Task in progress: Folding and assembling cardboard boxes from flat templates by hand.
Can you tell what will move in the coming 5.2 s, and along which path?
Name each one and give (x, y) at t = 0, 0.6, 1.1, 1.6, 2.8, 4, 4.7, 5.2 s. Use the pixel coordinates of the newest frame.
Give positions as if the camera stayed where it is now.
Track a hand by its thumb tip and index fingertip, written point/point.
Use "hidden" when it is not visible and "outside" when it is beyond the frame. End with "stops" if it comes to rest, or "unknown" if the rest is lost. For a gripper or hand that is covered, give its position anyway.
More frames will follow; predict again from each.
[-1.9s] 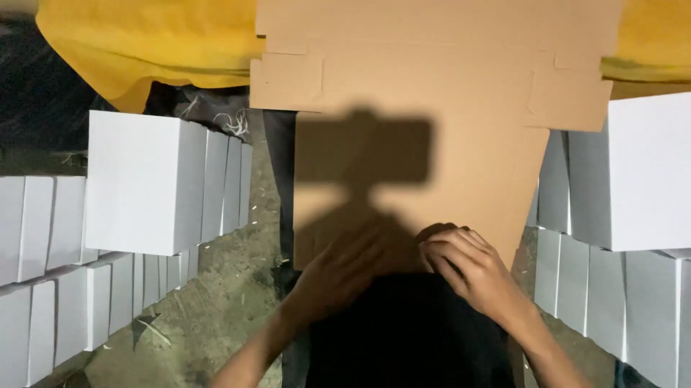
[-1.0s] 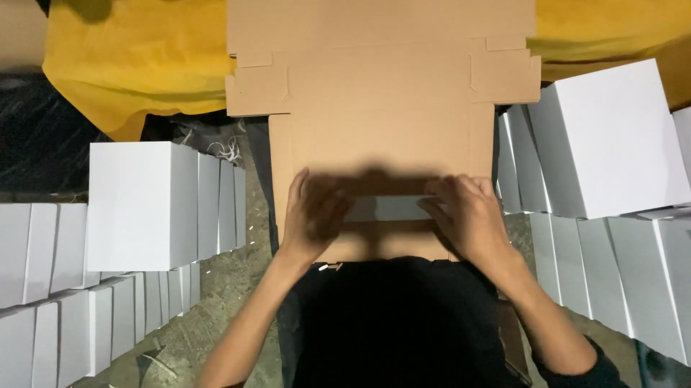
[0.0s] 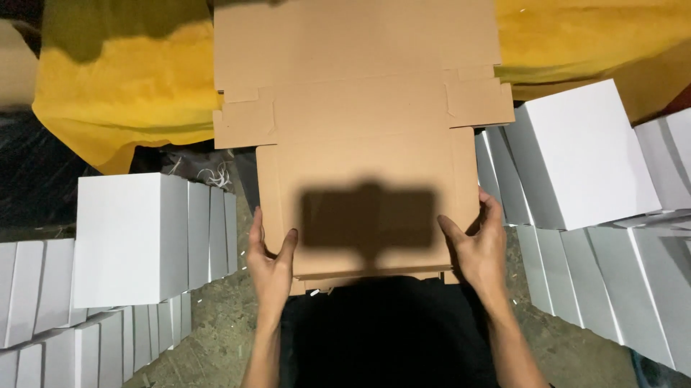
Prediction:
brown and white cardboard box template: (362, 108) (367, 111) (368, 118) (373, 118) (374, 121) (367, 115) stops
left hand: (293, 231)/(255, 209) (299, 229)/(281, 211) (297, 270)/(278, 248) (307, 293)/(303, 277) (279, 300)/(283, 285) (323, 245)/(333, 245) (324, 254)/(314, 237) (339, 241)/(340, 234)
right hand: (436, 220)/(478, 194) (459, 208)/(455, 202) (479, 260)/(484, 240) (484, 270)/(494, 270) (503, 274)/(486, 265) (445, 236)/(438, 235) (439, 242)/(437, 238) (427, 238)/(423, 235)

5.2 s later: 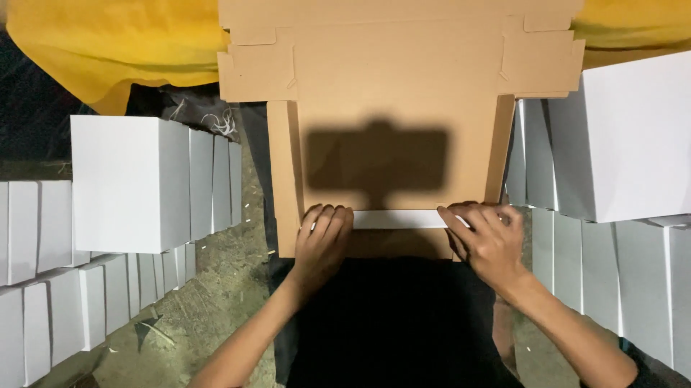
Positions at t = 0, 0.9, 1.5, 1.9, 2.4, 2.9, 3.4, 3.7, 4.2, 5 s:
brown and white cardboard box template: (399, 70) (399, 67) (390, 82) (386, 90) (388, 93) (389, 97) (386, 94) (383, 95) (368, 91) (345, 104)
left hand: (351, 216)/(352, 209) (236, 123)/(201, 102) (263, 108)/(212, 101) (342, 128)/(343, 101) (244, 11)/(218, 5) (251, 13)/outside (347, 47)/(346, 19) outside outside outside
right hand: (447, 222)/(442, 218) (588, 76)/(609, 48) (412, 115)/(436, 80) (412, 111)/(418, 94) (517, 7)/outside (518, 7)/outside outside outside outside (473, 50)/outside

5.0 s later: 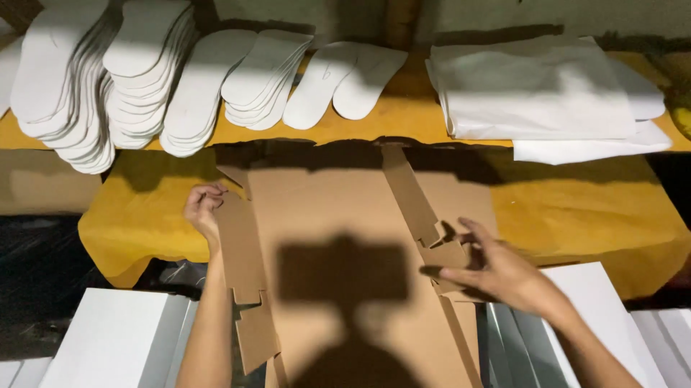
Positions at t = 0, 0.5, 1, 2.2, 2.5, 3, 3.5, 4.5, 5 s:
brown and white cardboard box template: (345, 296) (458, 300) (407, 322) (408, 301) (405, 294) (411, 307) (408, 308) (408, 287) (402, 274)
left hand: (218, 203)/(218, 196) (241, 338)/(261, 346) (345, 188)/(331, 185) outside/(254, 349) outside/(262, 385) outside outside outside outside
right hand: (441, 275)/(458, 218) (536, 234)/(525, 235) (487, 264)/(482, 259) (538, 381)/(501, 352) outside outside outside outside outside/(428, 382)

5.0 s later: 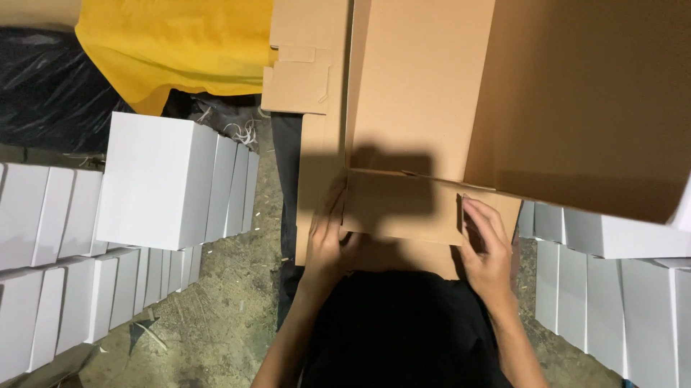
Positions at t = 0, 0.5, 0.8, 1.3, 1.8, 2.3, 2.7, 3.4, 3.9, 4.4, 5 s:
brown and white cardboard box template: (453, 92) (455, 91) (461, 95) (461, 102) (463, 107) (481, 105) (478, 102) (474, 108) (472, 105) (458, 95) (364, 114)
left hand: (366, 220)/(350, 199) (347, 187)/(352, 165) (338, 196)/(358, 162) (347, 197)/(358, 173) (378, 190)/(388, 173) (475, 205)/(511, 184) (463, 205)/(505, 185) (490, 211)/(509, 191) (488, 197)/(504, 165) (520, 206)/(526, 172) (486, 125)/(498, 118)
right hand: (460, 231)/(465, 201) (468, 216)/(475, 201) (470, 201)/(470, 199) (479, 223)/(477, 205) (483, 197)/(485, 205) (483, 208)/(490, 212) (494, 199)/(493, 209) (493, 211)/(493, 210) (496, 194)/(498, 193) (489, 201)/(489, 206) (495, 145)/(490, 153)

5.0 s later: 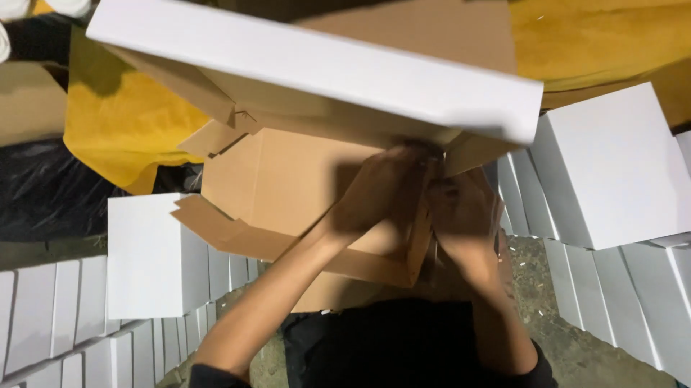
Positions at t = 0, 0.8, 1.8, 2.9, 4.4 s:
brown and white cardboard box template: (318, 167) (324, 166) (305, 162) (370, 138) (391, 130)
left hand: (419, 164)/(433, 153) (404, 275)/(401, 271) (400, 243)/(396, 244) (330, 245)/(353, 227) (362, 229)/(374, 208)
right hand: (435, 178)/(434, 185) (427, 276)/(436, 264) (407, 231)/(409, 220) (417, 234)/(415, 229) (434, 225)/(439, 216)

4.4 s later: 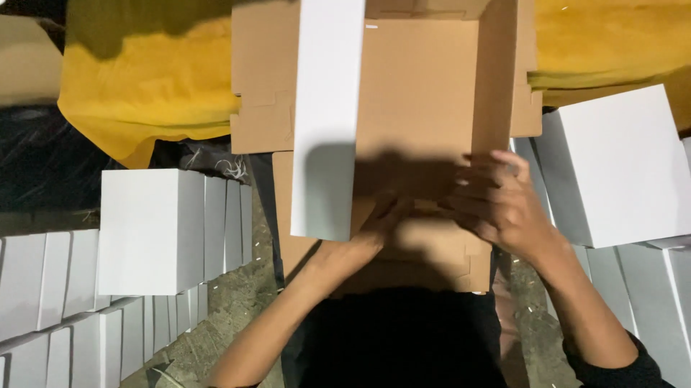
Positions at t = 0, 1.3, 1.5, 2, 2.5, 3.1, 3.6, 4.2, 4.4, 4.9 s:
brown and white cardboard box template: (405, 113) (399, 116) (399, 116) (387, 115) (380, 118) (391, 122) (399, 107) (411, 97) (418, 95) (419, 92)
left hand: (368, 214)/(381, 193) (399, 228)/(382, 211) (442, 259)/(445, 240) (456, 213)/(495, 189) (463, 211)/(465, 208) (384, 249)/(388, 239) (345, 213)/(379, 225) (322, 147)/(280, 113) (323, 140)/(300, 137) (314, 145)/(301, 101)
right hand: (444, 212)/(449, 203) (478, 213)/(487, 202) (478, 209)/(487, 201) (483, 210)/(485, 208) (462, 214)/(477, 191) (401, 246)/(393, 239) (379, 226)/(373, 231) (324, 120)/(330, 121) (334, 129)/(338, 128) (325, 126)/(326, 127)

